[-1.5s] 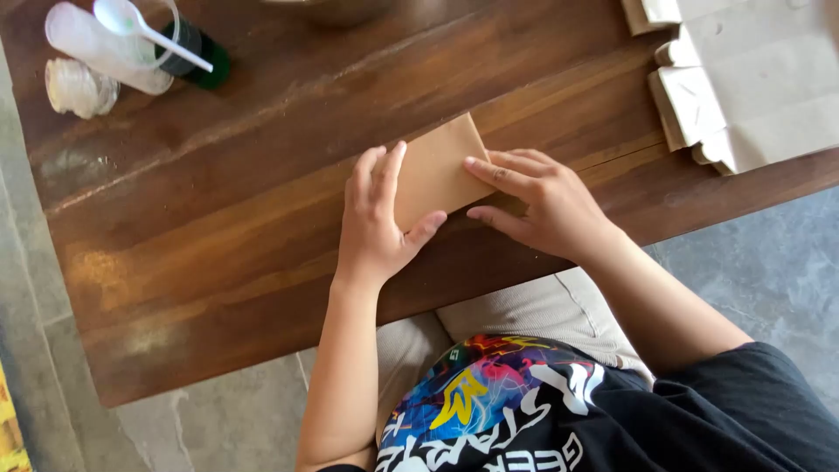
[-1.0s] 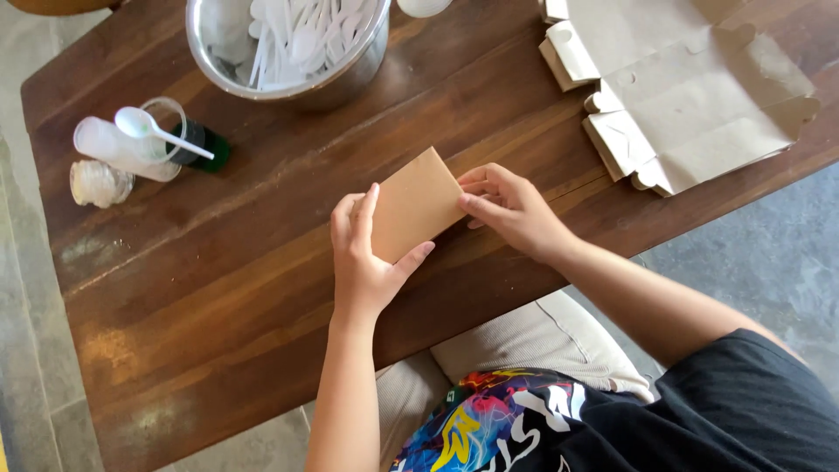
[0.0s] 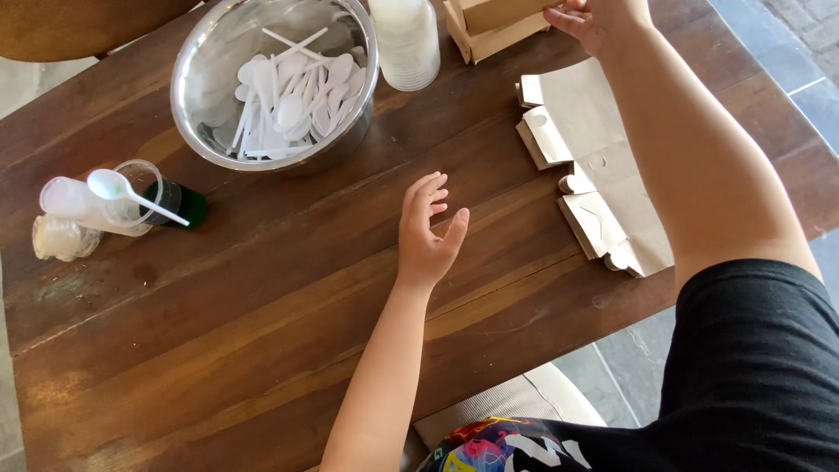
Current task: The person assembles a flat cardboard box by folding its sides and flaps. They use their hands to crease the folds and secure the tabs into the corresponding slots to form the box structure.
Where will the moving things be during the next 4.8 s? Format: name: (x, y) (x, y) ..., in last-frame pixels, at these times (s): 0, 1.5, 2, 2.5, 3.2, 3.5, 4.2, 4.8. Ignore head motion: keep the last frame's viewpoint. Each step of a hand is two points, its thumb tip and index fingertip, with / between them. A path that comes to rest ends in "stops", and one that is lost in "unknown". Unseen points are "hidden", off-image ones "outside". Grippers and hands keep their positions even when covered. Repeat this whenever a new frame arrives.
folded brown cardboard box: (506, 10) outside hidden hidden (508, 34) (508, 34) hidden hidden
die-cut brown cardboard box blank: (613, 151) (613, 151) (613, 151) (648, 175) (665, 166) (682, 171) (418, 254) (378, 282)
left hand: (463, 212)/(445, 179) (464, 215)/(450, 183) (451, 223)/(448, 200) (453, 228)/(453, 211) (453, 231)/(455, 215) (450, 232)/(452, 215) (351, 324)/(384, 311) (300, 279)/(304, 264)
right hand: outside outside (724, 87)/(726, 90) (682, 172)/(744, 165) (734, 170)/(748, 170) (789, 160)/(784, 155) (590, 236)/(606, 234) (449, 293)/(456, 247)

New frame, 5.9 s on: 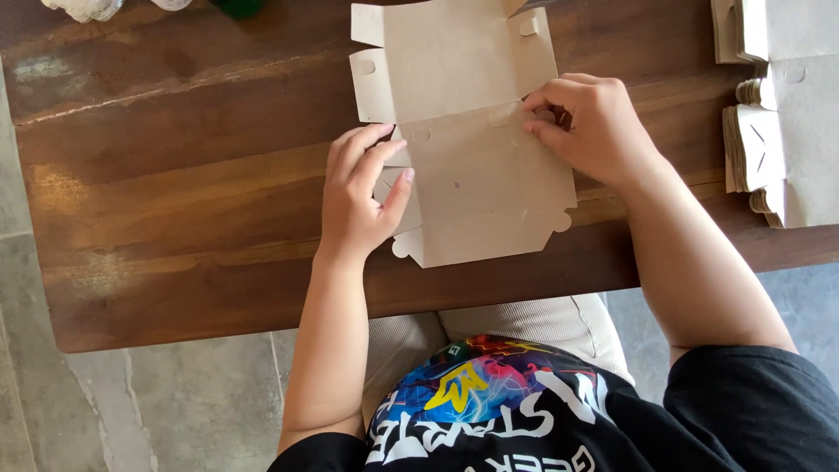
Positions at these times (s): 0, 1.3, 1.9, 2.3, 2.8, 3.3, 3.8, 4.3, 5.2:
left hand: (406, 167)/(403, 145) (466, 275)/(446, 220) (445, 224)/(450, 202) (435, 200)/(442, 168) (444, 201)/(442, 172) (435, 202)/(444, 179) (413, 200)/(431, 199) (425, 204)/(439, 193) (407, 199)/(439, 196)
right hand: (532, 125)/(526, 111) (495, 263)/(489, 213) (496, 208)/(500, 186) (498, 179)/(505, 161) (457, 193)/(468, 173) (485, 212)/(483, 117) (438, 230)/(415, 140) (468, 227)/(471, 206) (479, 222)/(477, 220)

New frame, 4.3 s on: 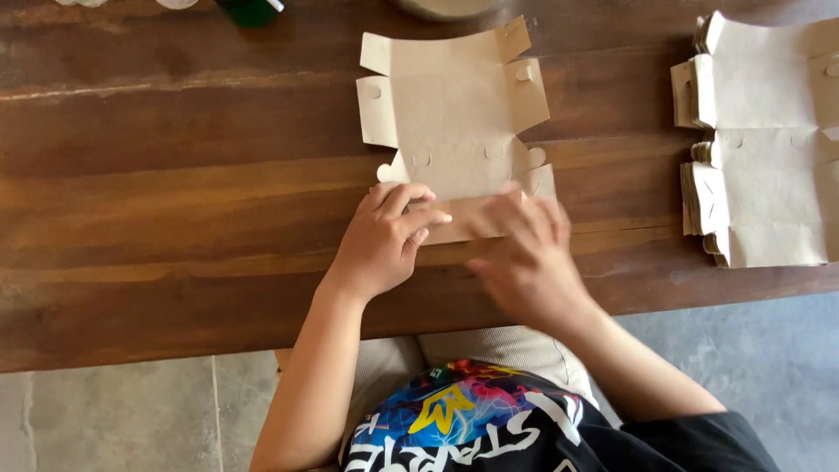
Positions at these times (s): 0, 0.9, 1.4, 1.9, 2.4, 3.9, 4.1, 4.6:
left hand: (425, 232)/(440, 223) (409, 225)/(440, 225) (413, 225)/(442, 225) stops
right hand: (469, 257)/(474, 237) (479, 252)/(477, 250) (443, 252)/(448, 254) (451, 252)/(459, 261) (459, 246)/(471, 258) (509, 234)/(519, 245) (481, 236)/(494, 255) (523, 230)/(527, 236)

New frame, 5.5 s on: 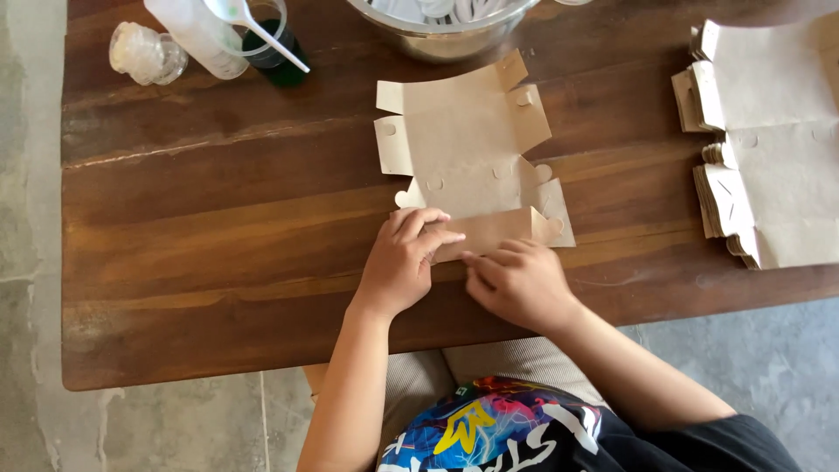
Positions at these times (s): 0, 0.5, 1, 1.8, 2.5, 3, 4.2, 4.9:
left hand: (432, 243)/(457, 243) (433, 243)/(458, 243) (434, 244)/(456, 245) (431, 244)/(457, 245) (449, 268)/(441, 247) (441, 269)/(434, 283) (441, 276)/(457, 257) (427, 205)/(384, 136)
right hand: (474, 266)/(475, 266) (464, 266)/(472, 272) (500, 247)/(520, 269) (475, 264)/(479, 268) (508, 253)/(517, 234) (522, 265)/(520, 265) (525, 272)/(506, 245) (532, 197)/(558, 206)

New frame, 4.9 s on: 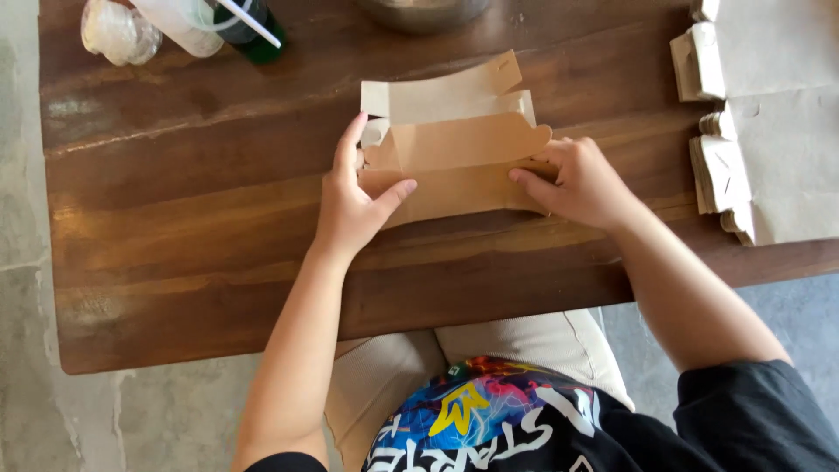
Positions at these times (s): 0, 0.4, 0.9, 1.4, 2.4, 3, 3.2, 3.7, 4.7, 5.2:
die-cut brown cardboard box blank: (452, 160) (449, 158) (448, 152) (443, 155) (441, 145) (442, 146) (450, 146) (444, 147) stops
left hand: (412, 187)/(364, 116) (434, 200)/(385, 133) (426, 201)/(433, 174) (426, 219)/(435, 178) (444, 217)/(428, 187) (450, 214)/(421, 186) (420, 222)/(429, 184) (443, 217)/(423, 186) stops
right hand: (521, 177)/(548, 186) (504, 171)/(515, 154) (437, 205)/(446, 170) (483, 210)/(489, 110) (454, 227)/(433, 118) (452, 215)/(438, 119) (502, 214)/(490, 98) (466, 220)/(452, 115) (456, 220)/(450, 110) (470, 216)/(468, 98)

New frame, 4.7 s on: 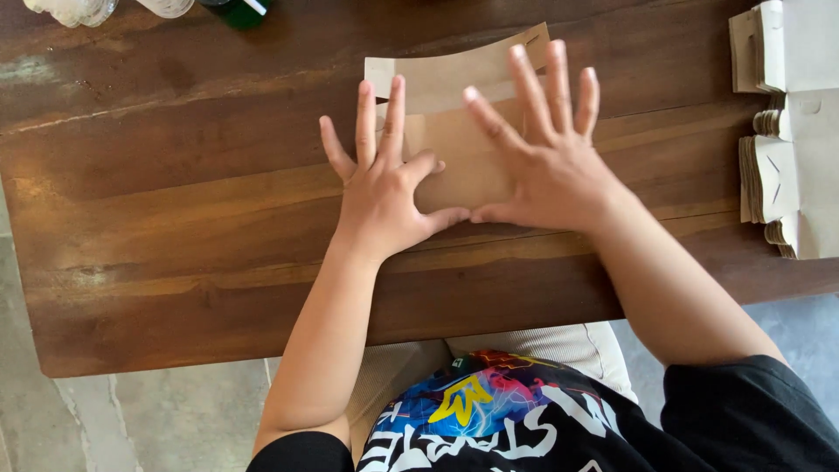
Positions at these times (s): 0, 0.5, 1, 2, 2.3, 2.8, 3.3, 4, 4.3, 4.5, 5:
left hand: (463, 214)/(433, 184) (461, 212)/(429, 181) (461, 212)/(430, 184) (425, 213)/(426, 182) (451, 210)/(421, 185) (460, 213)/(422, 184) (468, 213)/(422, 186) (456, 218)/(423, 184) (420, 219)/(425, 184) (466, 216)/(423, 184) (416, 197)/(403, 148)
right hand: (472, 219)/(472, 91) (489, 215)/(494, 77) (493, 214)/(515, 70) (520, 204)/(542, 59) (477, 220)/(475, 105) (472, 218)/(474, 96) (483, 218)/(489, 85) (473, 223)/(472, 98) (528, 214)/(532, 73) (478, 220)/(482, 89) (519, 221)/(534, 85)

